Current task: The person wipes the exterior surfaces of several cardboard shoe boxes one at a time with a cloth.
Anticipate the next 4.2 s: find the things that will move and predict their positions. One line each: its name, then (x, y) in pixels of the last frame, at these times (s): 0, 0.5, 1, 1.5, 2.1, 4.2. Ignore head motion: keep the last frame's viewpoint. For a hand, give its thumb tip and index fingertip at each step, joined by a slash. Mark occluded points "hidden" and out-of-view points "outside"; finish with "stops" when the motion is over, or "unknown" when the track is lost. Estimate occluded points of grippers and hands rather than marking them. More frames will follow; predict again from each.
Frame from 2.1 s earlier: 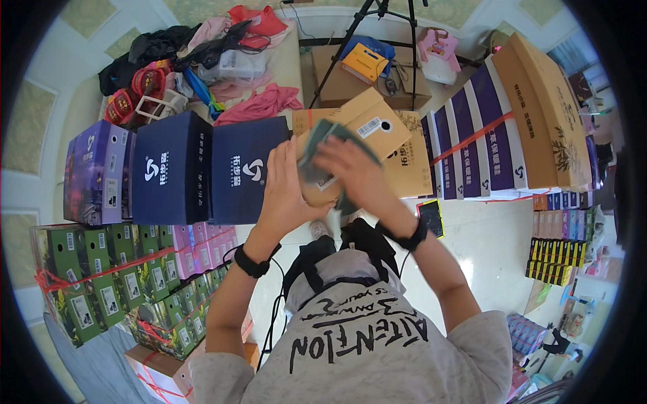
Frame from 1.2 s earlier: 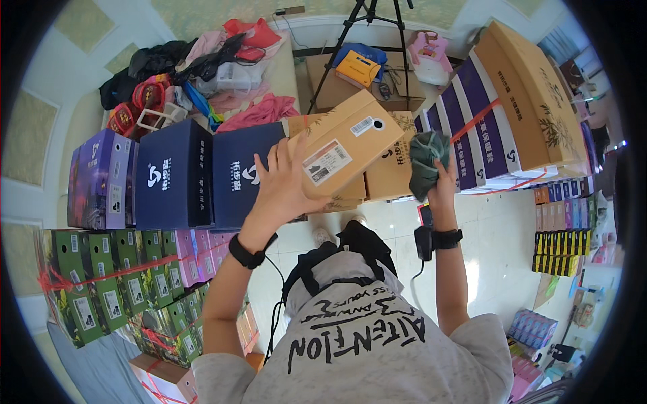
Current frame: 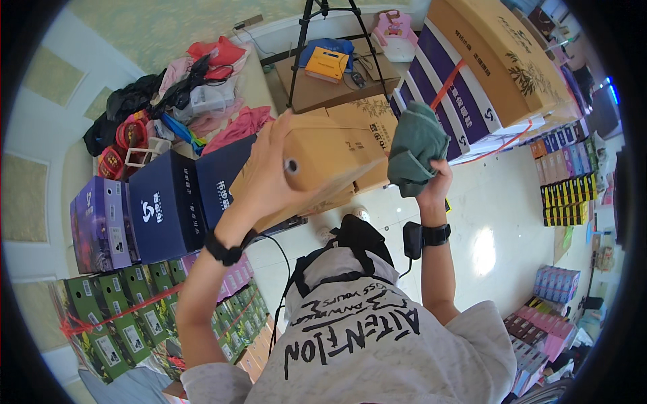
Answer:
green cleaning cloth: (416, 148) (321, 154) (284, 182) (354, 126) (297, 121) (342, 200)
tan cardboard shoe box: (308, 167) (301, 186) (309, 167) (304, 168) (285, 158) (307, 167)
left hand: (316, 185)/(291, 109) (293, 231)/(248, 171) (292, 220)/(243, 160) (330, 172)/(305, 115) (278, 143)/(239, 103) (277, 179)/(242, 92)
right hand: (432, 162)/(417, 131) (326, 160)/(322, 137) (299, 198)/(284, 171) (366, 125)/(362, 115) (285, 144)/(292, 121) (345, 181)/(337, 178)

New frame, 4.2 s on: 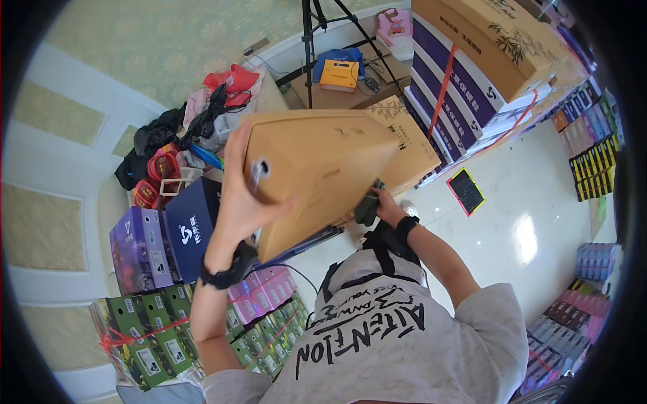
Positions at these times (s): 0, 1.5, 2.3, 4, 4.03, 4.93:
green cleaning cloth: (368, 205) (419, 149) (479, 171) (563, 82) (569, 85) (444, 209)
tan cardboard shoe box: (313, 177) (312, 172) outside (498, 3) (503, 4) (503, 13)
right hand: (368, 186)/(361, 184) (429, 137)/(416, 138) (493, 156)/(479, 154) (580, 77)/(570, 65) (582, 76)/(572, 65) (445, 197)/(436, 184)

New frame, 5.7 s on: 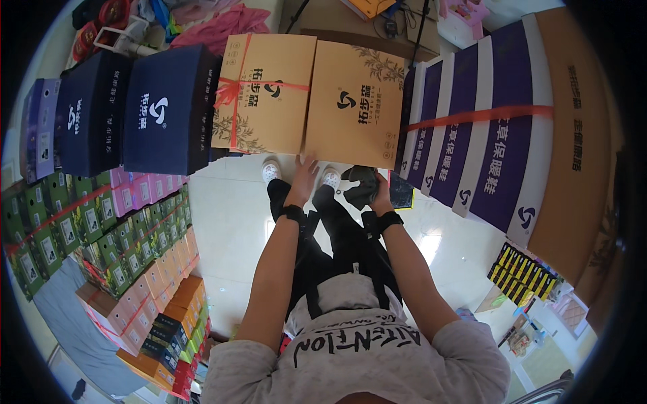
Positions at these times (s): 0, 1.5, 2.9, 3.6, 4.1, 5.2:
green cleaning cloth: (361, 186) (352, 204) (276, 172) (285, 118) (283, 51) (251, 160)
tan cardboard shoe box: (355, 104) (302, 110) (220, 127) (275, 113) (282, 112) (277, 109)
left hand: (306, 153)/(306, 147) (229, 168)/(219, 150) (253, 162)/(280, 134) (230, 174)/(229, 157) (232, 168)/(234, 154) (223, 171)/(227, 154)
right hand: (373, 171)/(367, 163) (366, 181)/(353, 164) (320, 147)/(274, 121) (262, 139)/(280, 116) (268, 62)/(268, 36) (244, 188)/(233, 165)

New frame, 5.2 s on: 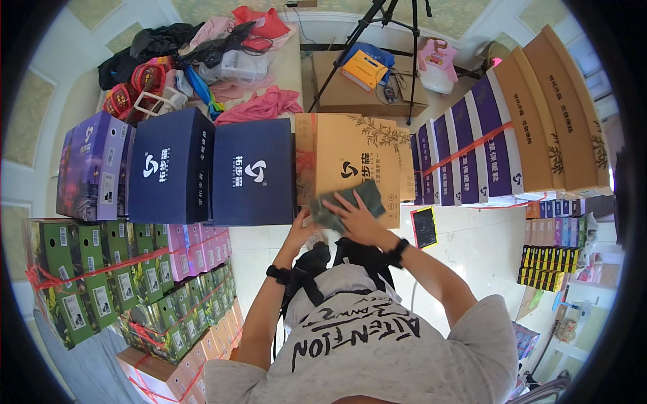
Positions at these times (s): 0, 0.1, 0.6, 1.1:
green cleaning cloth: (346, 205) (357, 211) (379, 144) (366, 217)
right hand: (342, 227)/(331, 211) (361, 230)/(339, 214) (366, 156)/(357, 137) (370, 241)/(350, 222)

